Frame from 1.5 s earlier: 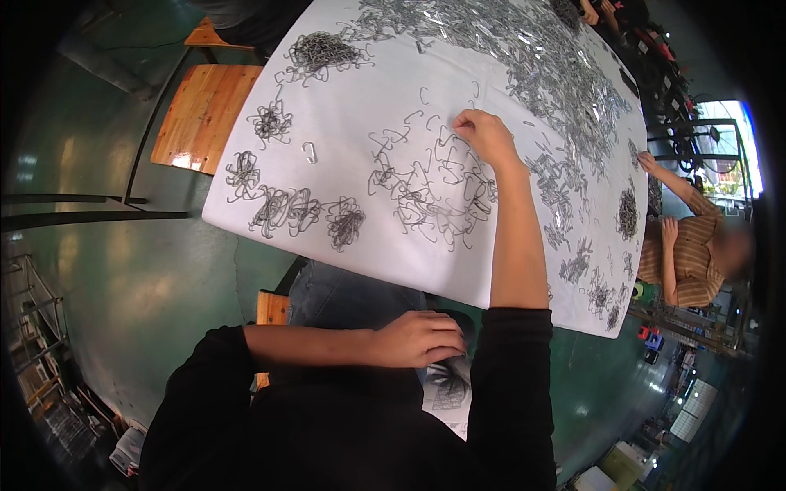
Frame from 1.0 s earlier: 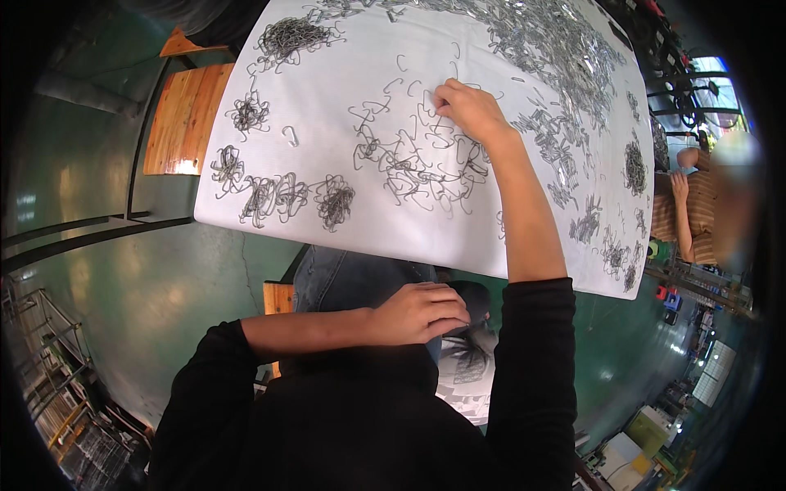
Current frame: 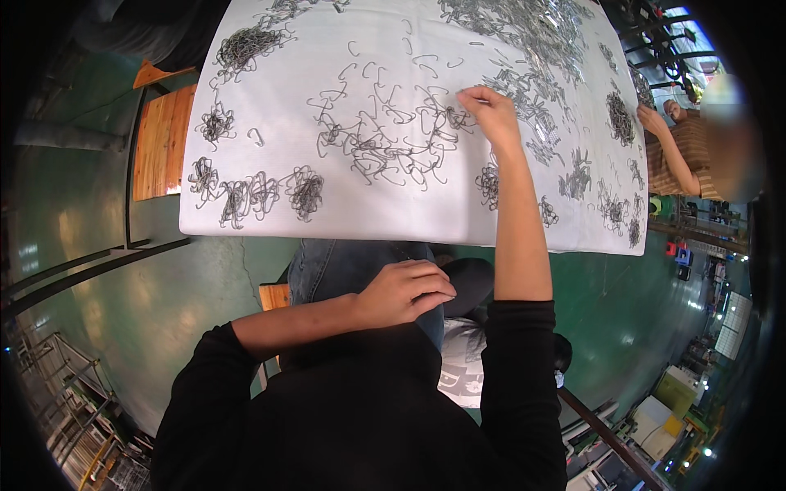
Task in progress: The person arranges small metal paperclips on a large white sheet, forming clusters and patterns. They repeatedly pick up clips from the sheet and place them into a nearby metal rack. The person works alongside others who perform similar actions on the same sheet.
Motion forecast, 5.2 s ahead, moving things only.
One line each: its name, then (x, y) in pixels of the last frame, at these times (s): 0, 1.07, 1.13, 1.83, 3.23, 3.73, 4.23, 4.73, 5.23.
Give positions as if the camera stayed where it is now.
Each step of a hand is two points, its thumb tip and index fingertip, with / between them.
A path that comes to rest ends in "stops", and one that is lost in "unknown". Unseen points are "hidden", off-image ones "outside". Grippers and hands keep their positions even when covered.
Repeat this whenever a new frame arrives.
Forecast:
curved wire hook: hidden hidden hidden hidden (461, 97) (457, 98) (489, 198) (482, 271) (490, 288)
left hand: (446, 300)/(448, 294) (447, 294)/(451, 286) (446, 295)/(451, 288) (444, 293)/(448, 285) (437, 281)/(440, 272) (437, 278)/(440, 271) (443, 272)/(450, 266) (456, 276)/(473, 256) (518, 157)/(522, 151)
right hand: (462, 97)/(463, 97) (435, 100)/(427, 99) (433, 97)/(424, 96) (460, 128)/(462, 125) (464, 106)/(462, 98) (453, 105)/(456, 103) (489, 200)/(507, 185) (479, 283)/(502, 282) (484, 295)/(508, 307)

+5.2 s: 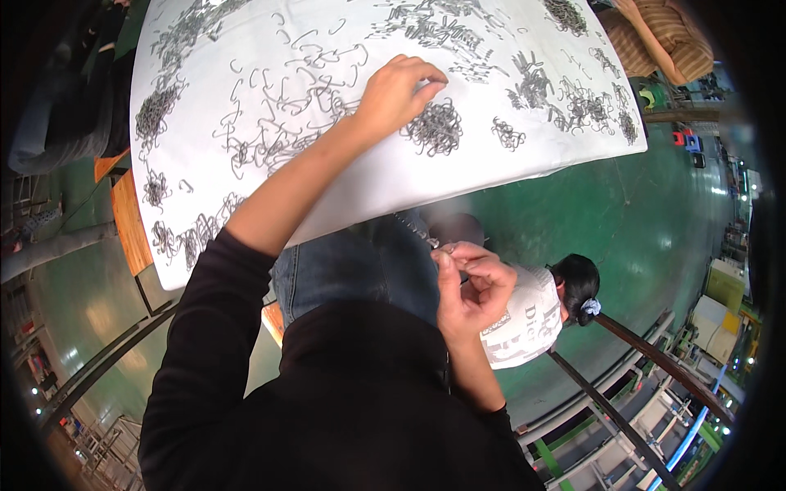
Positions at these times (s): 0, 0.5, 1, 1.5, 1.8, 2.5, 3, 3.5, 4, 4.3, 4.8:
curved wire hook: (442, 248) (433, 241) (410, 230) hidden hidden hidden hidden hidden hidden hidden hidden
flat silver metal clip: hidden hidden (419, 204) (401, 221) (393, 230) (375, 252) (373, 247) (385, 242) (391, 238) (389, 233) (401, 235)
curved wire hook: hidden hidden hidden hidden hidden hidden (354, 127) (392, 133) (405, 148) (441, 197) (423, 223)
left hand: (439, 88)/(442, 80) (459, 67)/(460, 61) (412, 212)/(414, 204) (393, 230)/(397, 221) (387, 236)/(392, 224) (370, 258)/(371, 246) (370, 254)/(370, 242) (374, 248)/(380, 239) (381, 243)/(387, 233) (382, 240)/(390, 230) (390, 243)/(400, 223)
right hand: (440, 258)/(470, 265) (435, 248)/(462, 248) (412, 238)/(435, 241) (397, 243)/(419, 244) (395, 242)/(413, 241) (378, 115)/(372, 109) (357, 129)/(365, 128) (387, 138)/(390, 137) (404, 154)/(402, 145) (436, 212)/(440, 193) (420, 242)/(445, 229)

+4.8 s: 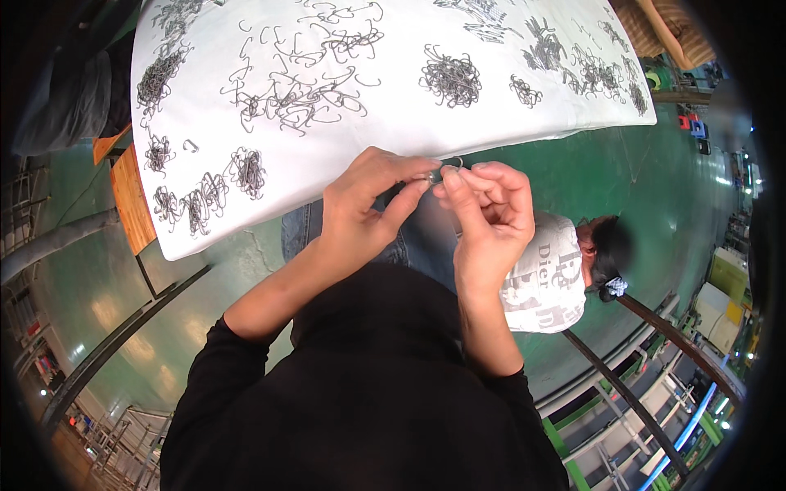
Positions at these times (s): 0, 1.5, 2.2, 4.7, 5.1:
chain of linked metal clips and hooks: hidden (610, 293) outside outside outside
left hand: (417, 186)/(429, 162) (495, 122)/(511, 119) (479, 113)/(505, 117) (471, 105)/(487, 108) (478, 107)/(493, 111)

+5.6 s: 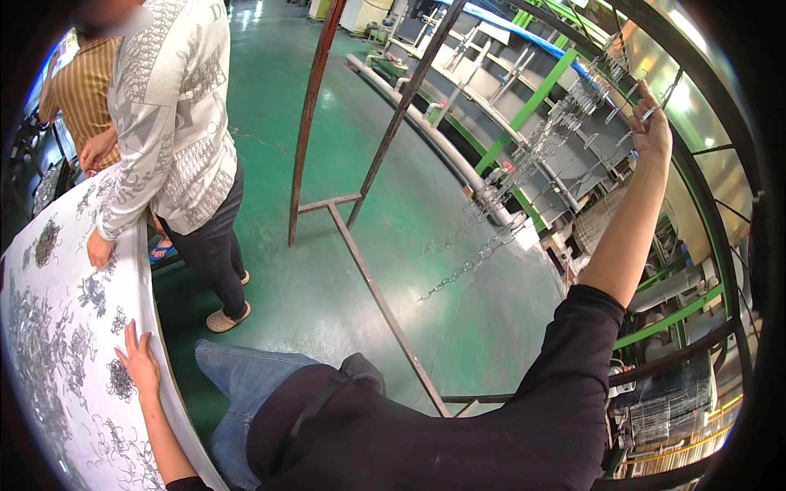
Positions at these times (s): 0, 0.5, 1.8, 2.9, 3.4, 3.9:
chain of linked metal clips and hooks: (522, 230) (559, 214) (551, 215) (519, 227) (520, 205) (537, 158)
right hand: (645, 87)/(638, 79) (633, 48)/(625, 41) (677, 97)/(668, 87) (662, 79)/(654, 70) (651, 59)/(652, 64) (631, 29)/(632, 34)

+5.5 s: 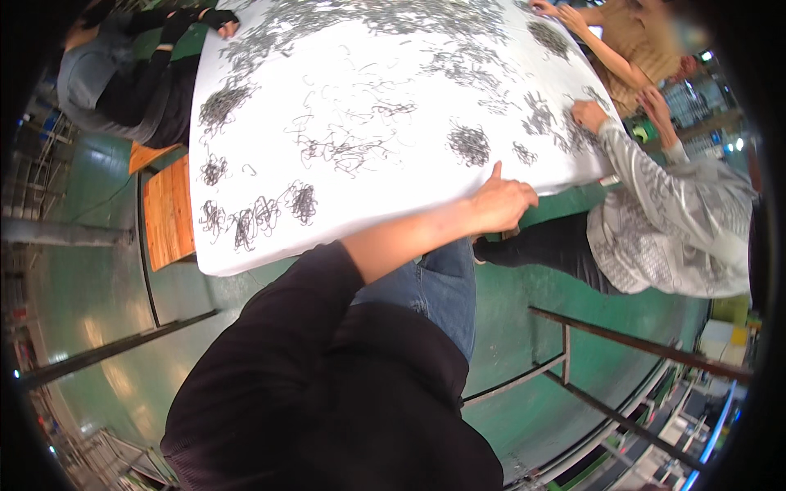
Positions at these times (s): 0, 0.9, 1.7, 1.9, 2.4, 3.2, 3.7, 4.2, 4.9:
handful of flat silver clips: hidden hidden hidden hidden hidden hidden (425, 63) (413, 87) (415, 90)
curved wire hook: hidden hidden hidden hidden hidden hidden (481, 144) (495, 158) (495, 145)
left hand: (518, 207)/(527, 204) (293, 125)/(299, 114) (191, 150)/(195, 141) (175, 200)/(177, 192) (186, 209)/(190, 200) (379, 63)/(378, 47) (419, 75)/(419, 71) (398, 79)/(401, 76) (405, 104)/(405, 99)

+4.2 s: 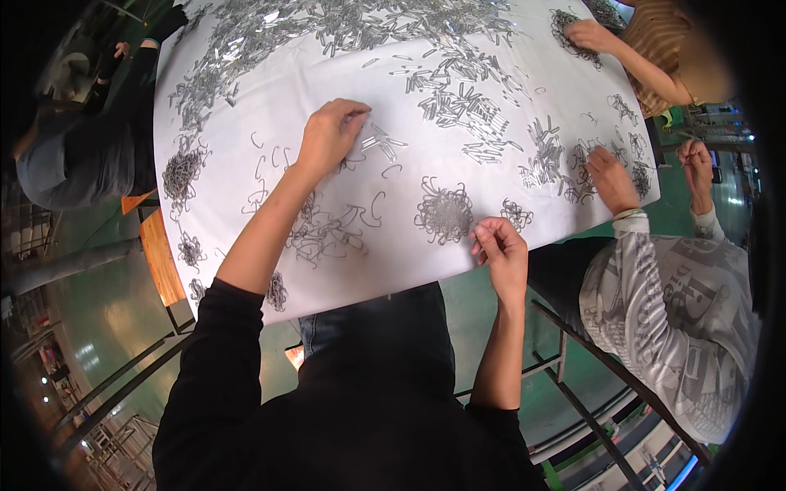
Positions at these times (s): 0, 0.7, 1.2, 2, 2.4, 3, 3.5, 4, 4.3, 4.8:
curved wire hook: (476, 228) (472, 229) (466, 236) (421, 190) (405, 199) (368, 210) (328, 198) hidden hidden hidden
flat silver metal clip: hidden hidden (377, 155) (394, 176) (391, 200) (356, 197) (325, 185) (200, 218) (212, 228) (312, 208)
curved wire hook: hidden hidden hidden (257, 140) (257, 140) (257, 140) (257, 140) (259, 140) (267, 156) (297, 213)
left hand: (363, 122)/(367, 114) (375, 149)/(375, 142) (373, 157)/(370, 151) (389, 182)/(392, 171) (387, 209)/(385, 195) (350, 195)/(350, 187) (316, 193)/(318, 185) (201, 223)/(199, 221) (213, 234)/(210, 231) (310, 220)/(303, 207)
right hand: (479, 228)/(476, 227) (475, 233)/(474, 227) (467, 239)/(467, 234) (428, 195)/(426, 193) (416, 202)/(413, 198) (386, 206)/(388, 204) (331, 204)/(336, 200) (277, 141)/(284, 139) (260, 148)/(268, 142) (322, 208)/(337, 190)

